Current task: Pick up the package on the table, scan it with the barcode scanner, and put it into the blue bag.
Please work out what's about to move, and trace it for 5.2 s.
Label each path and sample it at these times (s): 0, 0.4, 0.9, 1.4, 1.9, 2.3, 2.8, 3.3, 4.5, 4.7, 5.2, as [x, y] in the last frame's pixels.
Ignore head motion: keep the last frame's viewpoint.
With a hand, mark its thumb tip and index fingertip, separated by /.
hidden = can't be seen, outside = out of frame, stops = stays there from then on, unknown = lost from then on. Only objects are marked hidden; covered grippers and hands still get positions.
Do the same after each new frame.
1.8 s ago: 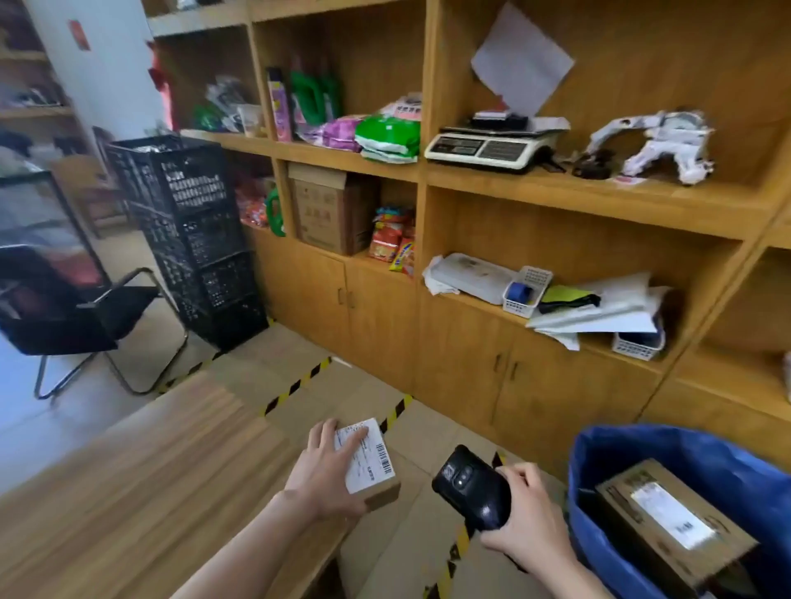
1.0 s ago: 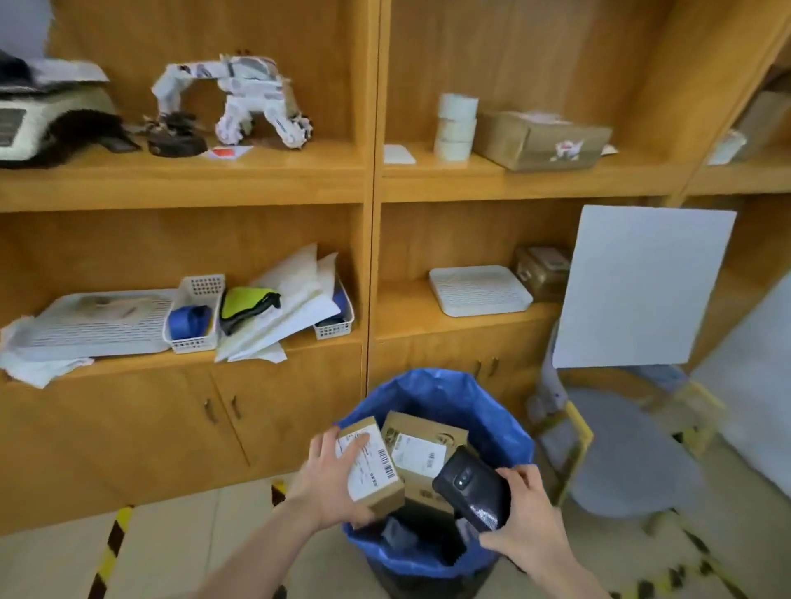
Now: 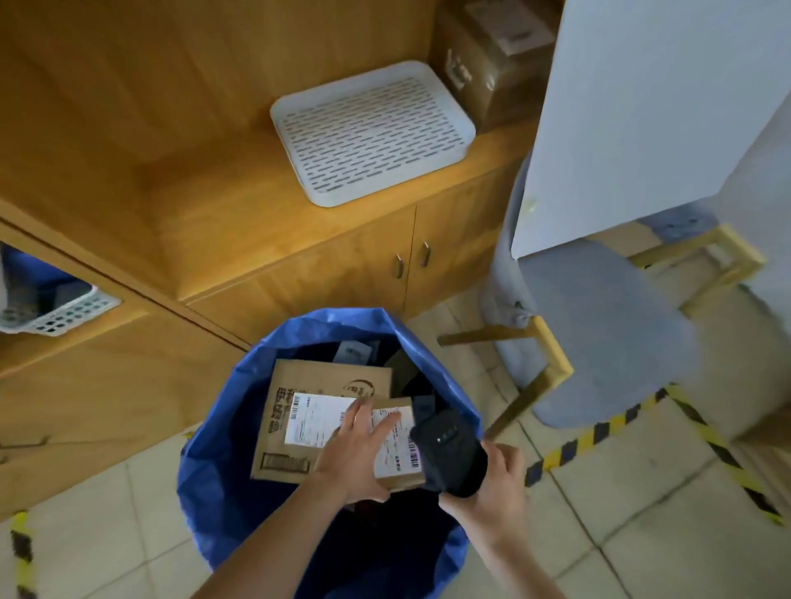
black handheld barcode scanner: [450, 452] [459, 458] [457, 516] outside hidden hidden hidden hidden hidden hidden hidden
small cardboard box with white label: [393, 445] [420, 444] hidden hidden hidden hidden hidden hidden hidden hidden hidden
left hand: [391, 492]/[395, 404] [396, 484]/[405, 408] [359, 507]/[368, 462] outside unknown
right hand: [440, 501]/[466, 455] [453, 501]/[476, 457] [440, 581]/[482, 516] outside unknown

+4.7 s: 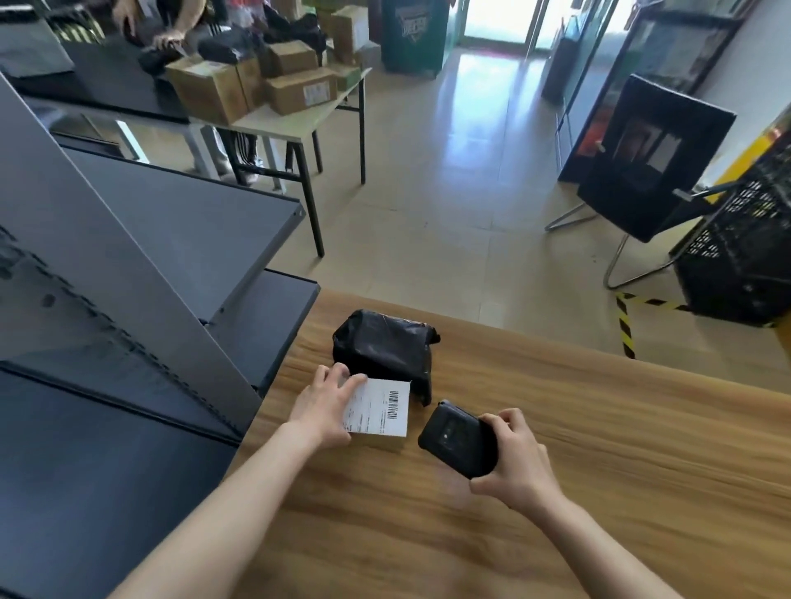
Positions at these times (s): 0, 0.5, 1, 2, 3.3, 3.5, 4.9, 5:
black handheld barcode scanner: [459, 440] [434, 452] [460, 477] outside hidden hidden hidden hidden
small cardboard box with white label: [376, 410] [345, 422] [352, 437] outside hidden hidden hidden hidden
left hand: [348, 430]/[364, 372] [312, 434]/[340, 375] [325, 460]/[345, 394] outside unknown
right hand: [467, 483]/[476, 417] [445, 497]/[446, 421] [461, 517]/[479, 443] outside unknown

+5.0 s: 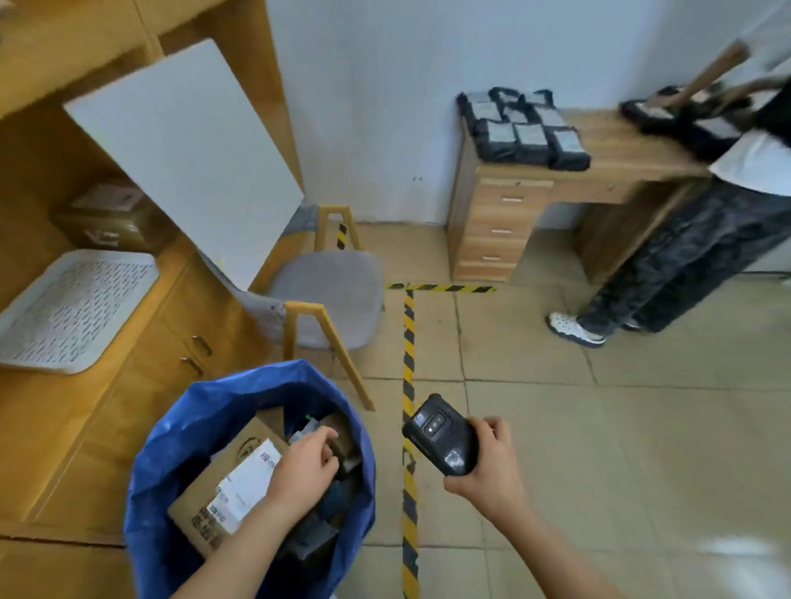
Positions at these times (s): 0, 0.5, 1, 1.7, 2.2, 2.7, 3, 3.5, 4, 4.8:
black handheld barcode scanner: [441, 436] outside outside hidden hidden hidden hidden hidden hidden hidden
left hand: [334, 456]/[339, 435] [672, 480]/[686, 459] outside unknown
right hand: [445, 484]/[459, 429] outside outside unknown

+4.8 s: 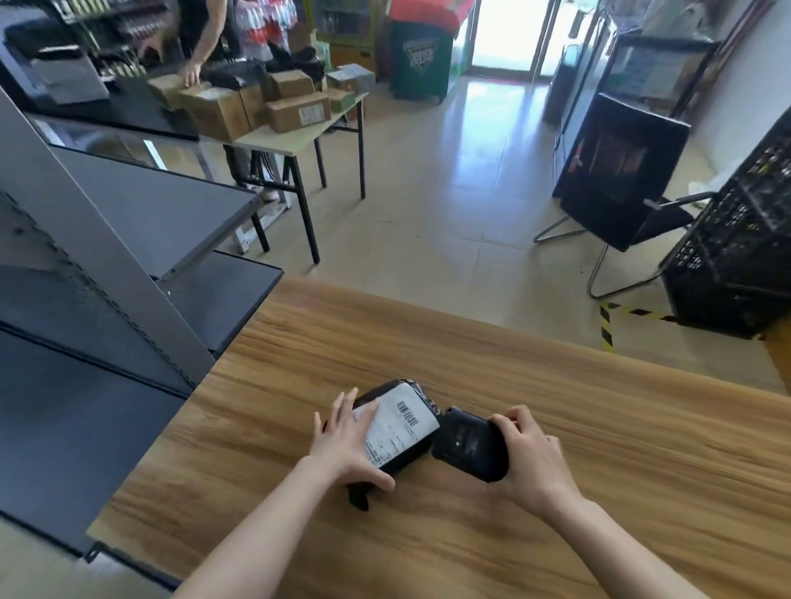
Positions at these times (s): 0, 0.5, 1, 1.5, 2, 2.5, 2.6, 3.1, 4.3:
black handheld barcode scanner: [471, 445] [461, 427] [459, 435] [563, 492] outside outside hidden hidden hidden
black plastic-wrapped package with white label: [391, 430] [382, 404] [367, 401] [444, 425] [759, 595] outside outside hidden hidden
left hand: [391, 486]/[374, 395] [355, 422]/[376, 369] [344, 418]/[367, 367] [421, 450]/[448, 386] outside/[783, 548] outside outside unknown
right hand: [482, 473]/[485, 414] [472, 467]/[477, 397] [470, 476]/[476, 406] [561, 542]/[592, 465] outside unknown

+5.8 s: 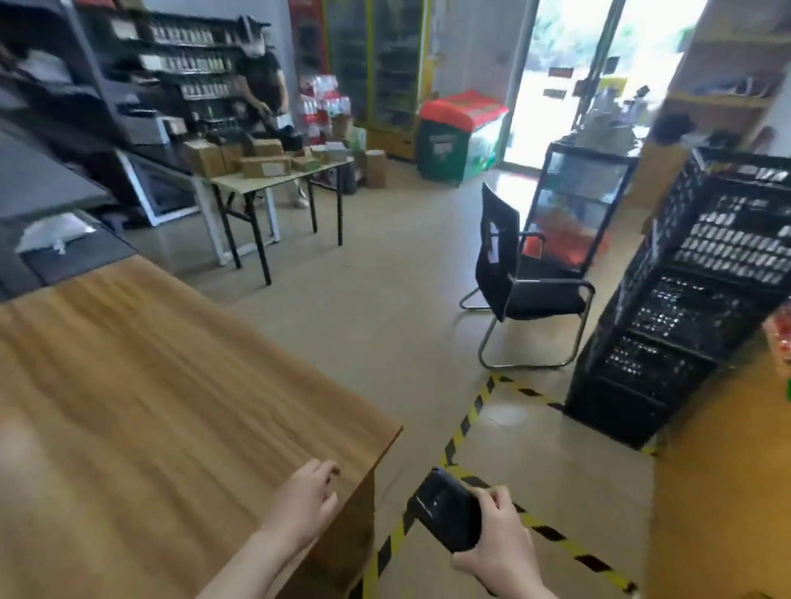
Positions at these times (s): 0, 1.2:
black handheld barcode scanner: [447, 509] [322, 407]
left hand: [338, 489]/[345, 471] [282, 441]/[268, 417]
right hand: [443, 552]/[464, 487] [322, 428]/[340, 399]

